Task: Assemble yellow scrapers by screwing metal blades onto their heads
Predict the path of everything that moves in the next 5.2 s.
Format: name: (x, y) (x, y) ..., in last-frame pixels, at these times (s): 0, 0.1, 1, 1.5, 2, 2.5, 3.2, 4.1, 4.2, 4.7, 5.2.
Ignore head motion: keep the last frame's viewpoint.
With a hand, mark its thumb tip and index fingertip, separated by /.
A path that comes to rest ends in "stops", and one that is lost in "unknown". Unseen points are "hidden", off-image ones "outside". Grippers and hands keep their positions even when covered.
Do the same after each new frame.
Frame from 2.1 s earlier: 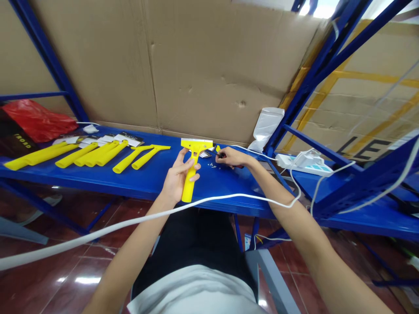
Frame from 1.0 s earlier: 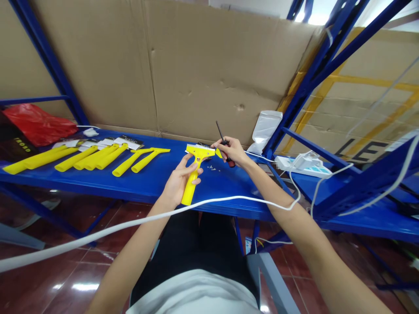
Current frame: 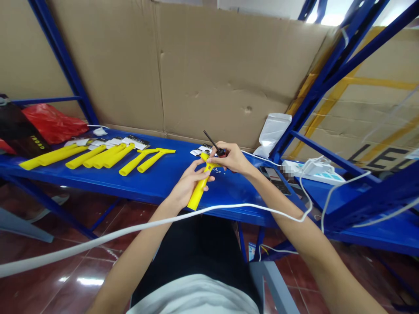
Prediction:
red and black screwdriver: (220, 151) (219, 152) (218, 153) (218, 154) (223, 153) (249, 154) (278, 165) (268, 165) (268, 166) (262, 167) (266, 166)
right hand: (205, 160)/(210, 158) (204, 161)/(209, 159) (203, 160)/(208, 159) (203, 160)/(208, 160) (204, 161)/(213, 156) (241, 151)/(242, 140) (271, 168)/(282, 159) (265, 163)/(283, 157) (264, 164)/(282, 158) (258, 172)/(274, 155) (261, 172)/(276, 158)

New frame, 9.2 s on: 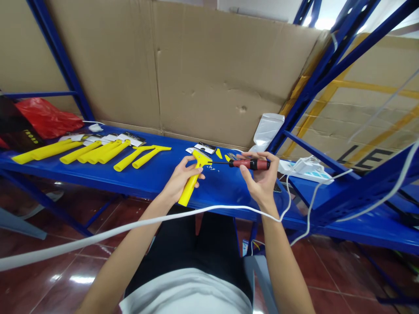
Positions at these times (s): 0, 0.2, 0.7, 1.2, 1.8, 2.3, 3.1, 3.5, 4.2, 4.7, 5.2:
red and black screwdriver: (245, 163) (243, 163) (243, 163) (243, 164) (245, 163) (243, 164) (271, 158) (269, 158) (253, 163) (250, 163) (247, 165)
right hand: (240, 167)/(256, 156) (239, 167)/(256, 155) (239, 167)/(255, 156) (237, 165)/(253, 160) (241, 167)/(257, 155) (237, 165)/(252, 159) (278, 156)/(291, 161) (275, 156)/(289, 161) (250, 162)/(268, 160) (246, 163)/(264, 160) (243, 166)/(260, 161)

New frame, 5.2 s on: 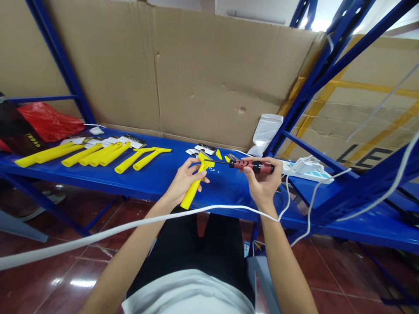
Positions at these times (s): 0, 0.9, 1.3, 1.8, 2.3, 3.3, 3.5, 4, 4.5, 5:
right hand: (242, 167)/(260, 161) (239, 168)/(254, 161) (240, 169)/(255, 159) (238, 169)/(257, 156) (238, 168)/(256, 159) (238, 168)/(252, 161) stops

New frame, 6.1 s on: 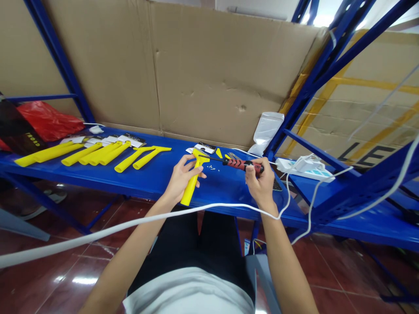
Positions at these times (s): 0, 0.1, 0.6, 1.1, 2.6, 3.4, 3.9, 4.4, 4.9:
right hand: (243, 165)/(249, 167) (242, 167)/(249, 165) (246, 165)/(249, 170) (248, 167)/(257, 174) (238, 167)/(248, 162) (236, 166)/(241, 165) (237, 168)/(246, 162) (238, 168)/(244, 163) (240, 167)/(245, 166)

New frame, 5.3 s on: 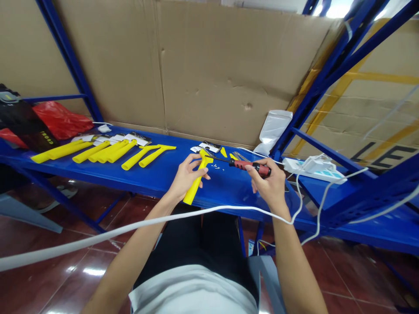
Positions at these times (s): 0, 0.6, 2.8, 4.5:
yellow scraper: (199, 174) (201, 176) (185, 171) (186, 178)
left hand: (213, 168)/(204, 159) (214, 170)/(205, 160) (195, 162)/(183, 149) (205, 145)/(202, 140)
right hand: (245, 165)/(253, 169) (244, 170)/(258, 159) unknown

